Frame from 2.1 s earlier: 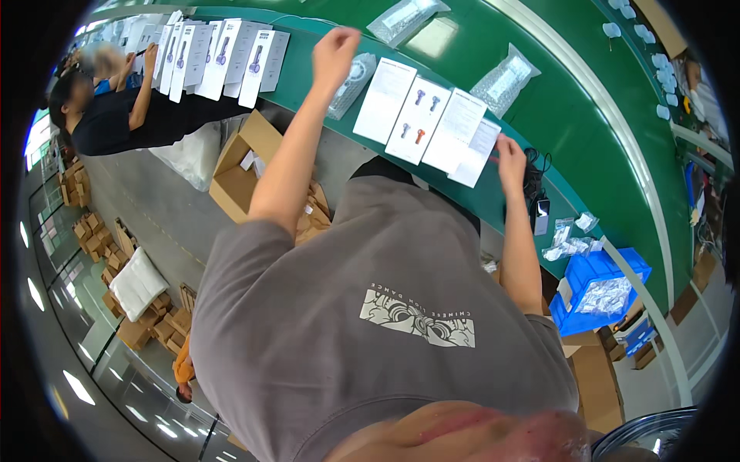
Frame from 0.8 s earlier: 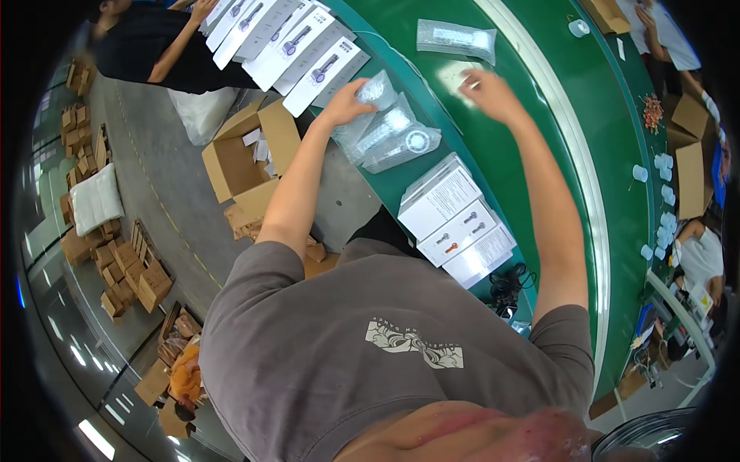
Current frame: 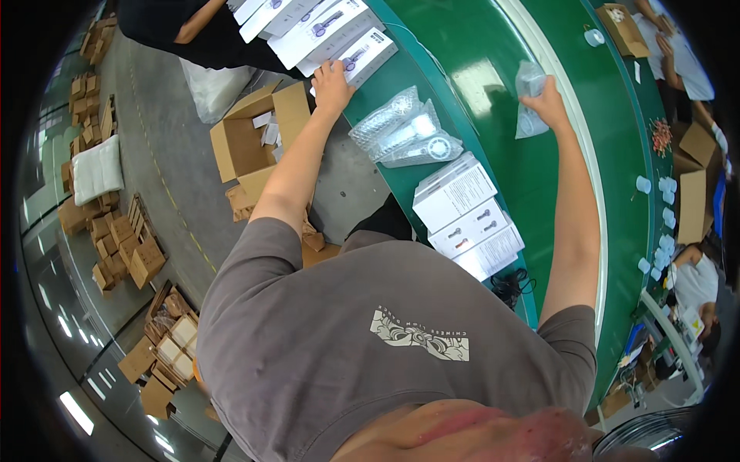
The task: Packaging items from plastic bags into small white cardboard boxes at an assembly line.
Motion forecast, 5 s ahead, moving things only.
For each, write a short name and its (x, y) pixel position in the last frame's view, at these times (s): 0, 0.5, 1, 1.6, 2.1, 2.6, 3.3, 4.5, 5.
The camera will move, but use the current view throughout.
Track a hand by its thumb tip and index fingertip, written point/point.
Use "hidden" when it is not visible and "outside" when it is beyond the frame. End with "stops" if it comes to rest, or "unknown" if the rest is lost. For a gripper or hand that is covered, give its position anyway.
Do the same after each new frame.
bubble-wrapped handheld fan: (532, 100) (484, 169) (557, 321) (509, 295) (493, 307) (475, 320) hidden hidden hidden
small white product box: (360, 61) (453, 224) (485, 371) (461, 373) (458, 376) (458, 372) (464, 402) (445, 415) (442, 411)
small bagged cable: hidden hidden hidden hidden (511, 380) (509, 327) (482, 404) hidden hidden
left hand: (351, 82)/(340, 69) (426, 181)/(428, 166) (520, 332)/(527, 303) (491, 334)/(496, 324) (488, 349)/(496, 337) (475, 349)/(487, 342) (491, 367)/(501, 354) (460, 380)/(477, 373) (455, 374)/(467, 368)
right hand: (522, 96)/(537, 80) (491, 215)/(511, 199) (576, 389)/(577, 365) (520, 387)/(543, 380) (475, 357)/(485, 345) (509, 321)/(512, 323) (488, 375)/(496, 366) (447, 386)/(450, 377) (485, 385)/(489, 381)

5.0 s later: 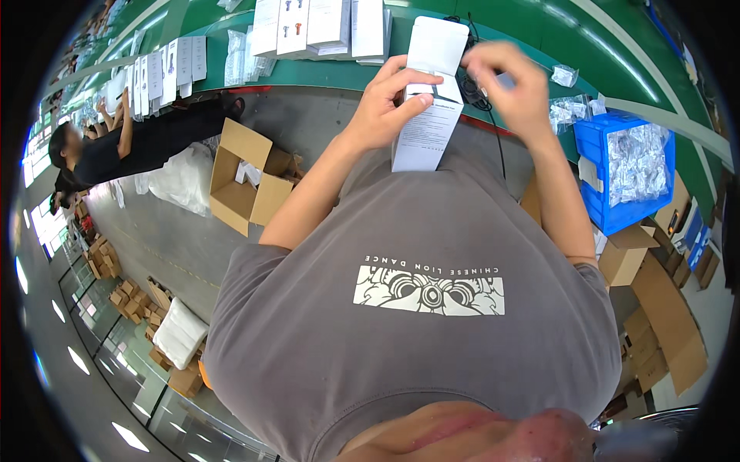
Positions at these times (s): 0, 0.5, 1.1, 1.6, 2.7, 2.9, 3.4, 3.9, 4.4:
small white product box: (427, 125) (420, 121) (409, 119) (391, 77) (399, 25) (364, 19) stops
small white product box: hidden hidden hidden (180, 56) (177, 59) (171, 45) (128, 29) (182, 91) (210, 50)
left hand: (427, 98)/(436, 81) (426, 97)/(428, 79) (420, 96)/(399, 64) (392, 84)/(377, 57) (192, 63)/(175, 66) (187, 49)/(170, 55) (125, 75)/(147, 43) (205, 113)/(225, 95) (264, 43)/(274, 41)
right hand: (478, 67)/(471, 57) (435, 69)/(431, 64) (426, 96)/(418, 83) (412, 65)/(403, 61) (430, 12)/(432, 18) outside (201, 33)/(193, 8) outside outside

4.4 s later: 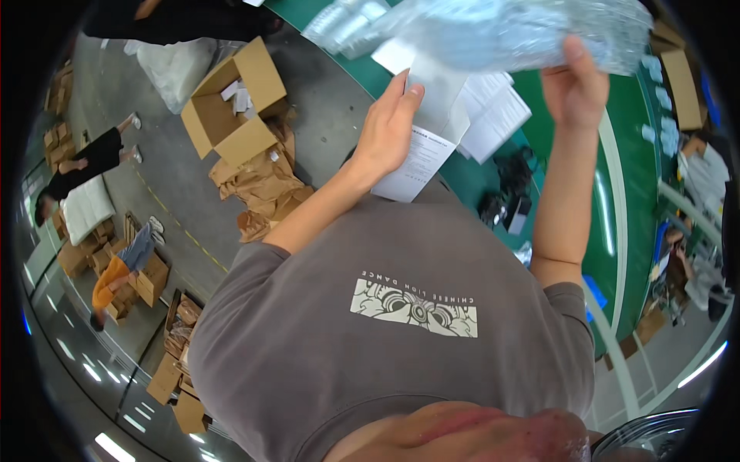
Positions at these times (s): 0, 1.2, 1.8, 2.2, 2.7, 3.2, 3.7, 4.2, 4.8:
bubble-wrapped handheld fan: (515, 35) (519, 256) (524, 244) (524, 247) (523, 250) hidden hidden hidden hidden
small white product box: (419, 144) (480, 246) (500, 269) (512, 289) (507, 273) (510, 287) (501, 280) (495, 271) (487, 241)
small bagged cable: hidden (563, 291) (578, 236) (514, 228) hidden hidden hidden hidden hidden
left hand: (412, 90)/(411, 78) (505, 226)/(506, 190) (520, 217)/(512, 192) (531, 233)/(531, 210) (509, 235)/(519, 208) (502, 254)/(519, 238) (503, 246)/(517, 220) (501, 243)/(509, 211) (474, 235)/(480, 196)
right hand: (577, 39)/(566, 14) (572, 230)/(571, 213) (584, 255)/(587, 246) (524, 256)/(522, 243) (566, 253)/(558, 240) (559, 228)/(581, 205) (532, 243)/(533, 236) (518, 247)/(518, 239) (497, 229)/(508, 209)

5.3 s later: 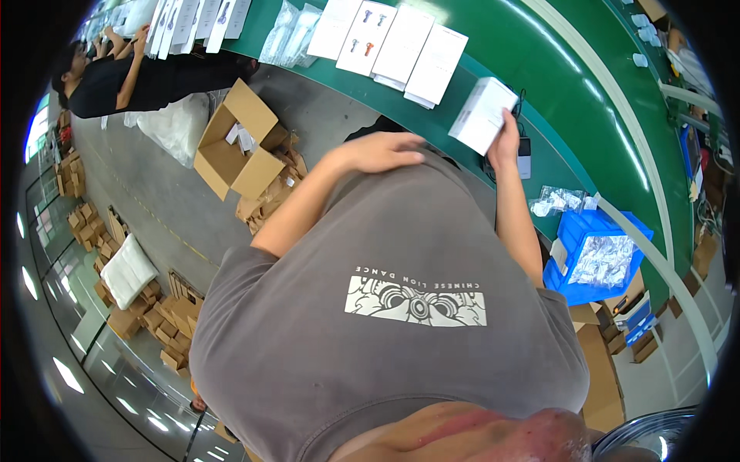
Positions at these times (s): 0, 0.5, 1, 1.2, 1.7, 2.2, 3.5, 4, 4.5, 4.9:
bubble-wrapped handheld fan: (279, 32) (276, 29) (270, 26) (235, 16) outside outside (501, 17) (565, 93) (576, 157) (508, 144)
small white product box: (483, 115) (465, 87) (436, 66) stops
small white product box: (230, 21) (230, 21) (230, 21) (230, 21) (235, 17) (248, 12) (411, 113) (461, 162) (460, 173) (448, 155)
left hand: (420, 157)/(418, 138) (289, 59)/(282, 56) (276, 36)/(269, 35) (244, 17)/(246, 16) (235, 33)/(216, 39) (247, 34)/(232, 36) (394, 43)/(409, 26) (469, 109)/(481, 91) (476, 118)/(481, 109) (463, 110)/(466, 94)
right hand: (501, 108)/(490, 98) (480, 92)/(483, 87) (546, 64)/(546, 58) (323, 24)/outside outside outside outside (617, 90)/(610, 69) (521, 136)/(540, 100) (576, 158)/(573, 146)

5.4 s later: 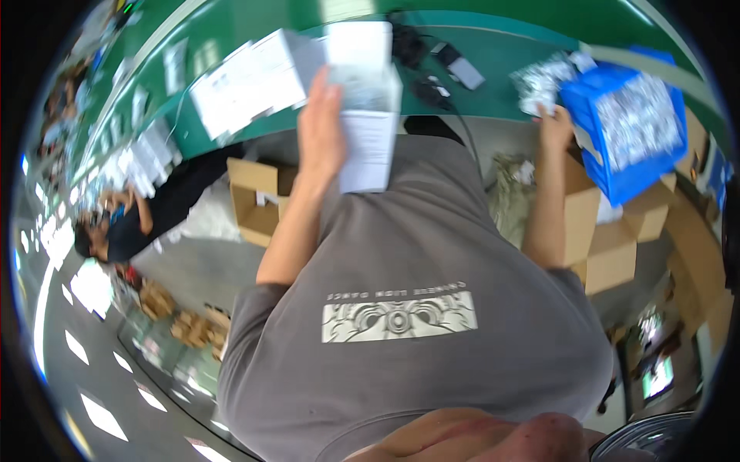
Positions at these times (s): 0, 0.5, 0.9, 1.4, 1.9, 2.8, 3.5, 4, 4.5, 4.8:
small white product box: (367, 136) (361, 170) (330, 180) (305, 196) (302, 207) (300, 194) (310, 73) (272, 79) (273, 74) (270, 72)
small bagged cable: (536, 97) (351, 136) hidden hidden hidden hidden hidden hidden hidden hidden
left hand: (332, 88)/(330, 70) (342, 107)/(348, 75) (311, 122)/(313, 85) (335, 138)/(337, 111) (358, 148)/(363, 124) (354, 129)/(318, 94) (329, 151)/(336, 130) (202, 151)/(204, 151) (156, 154)/(144, 162) (159, 153)/(144, 162)
right hand: (538, 103)/(543, 107) (393, 128)/(390, 104) (342, 170)/(348, 143) (377, 123)/(363, 110) (361, 56)/(345, 45) (353, 137)/(339, 128) (365, 46)/(372, 27) (378, 47)/(386, 33) (391, 42)/(405, 32) (391, 24)/(405, 16)

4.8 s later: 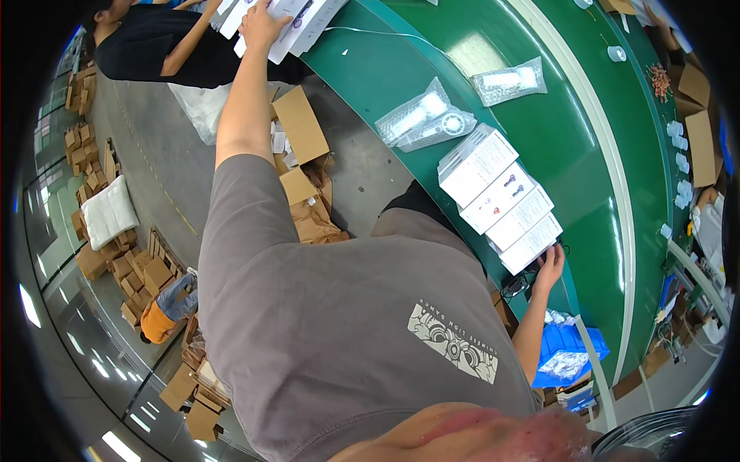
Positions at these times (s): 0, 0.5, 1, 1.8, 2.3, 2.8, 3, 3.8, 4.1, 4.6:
bubble-wrapped handheld fan: (509, 82) (509, 82) (519, 100) (535, 322) (487, 362) (586, 381) (593, 369) (560, 335) (552, 322) (565, 360)
small white product box: (282, 25) (350, 45) (358, 67) (497, 206) (515, 258) (518, 297) (526, 310) (516, 320) (524, 321) (527, 334)
small white product box: (319, 23) (376, 54) (382, 61) stops
small bagged cable: hidden hidden hidden hidden hidden hidden hidden (572, 360) (550, 318) (569, 346)
left hand: (291, 18)/(267, 1) (349, 55)/(329, 32) (349, 61)/(348, 59) (439, 191)/(493, 163) (526, 237)/(524, 215) (544, 278)/(542, 266) (547, 292)/(546, 276) (551, 300)/(547, 281) (552, 307)/(550, 286) (558, 320)/(557, 298)
right hand: (553, 248)/(557, 243) (591, 225)/(590, 220) (540, 106)/(525, 83) (500, 249)/(532, 220) (476, 336)/(483, 294) (610, 317)/(626, 303) (610, 335)/(623, 323) (536, 341)/(539, 327) (535, 310)/(541, 312) (580, 353)/(583, 351)

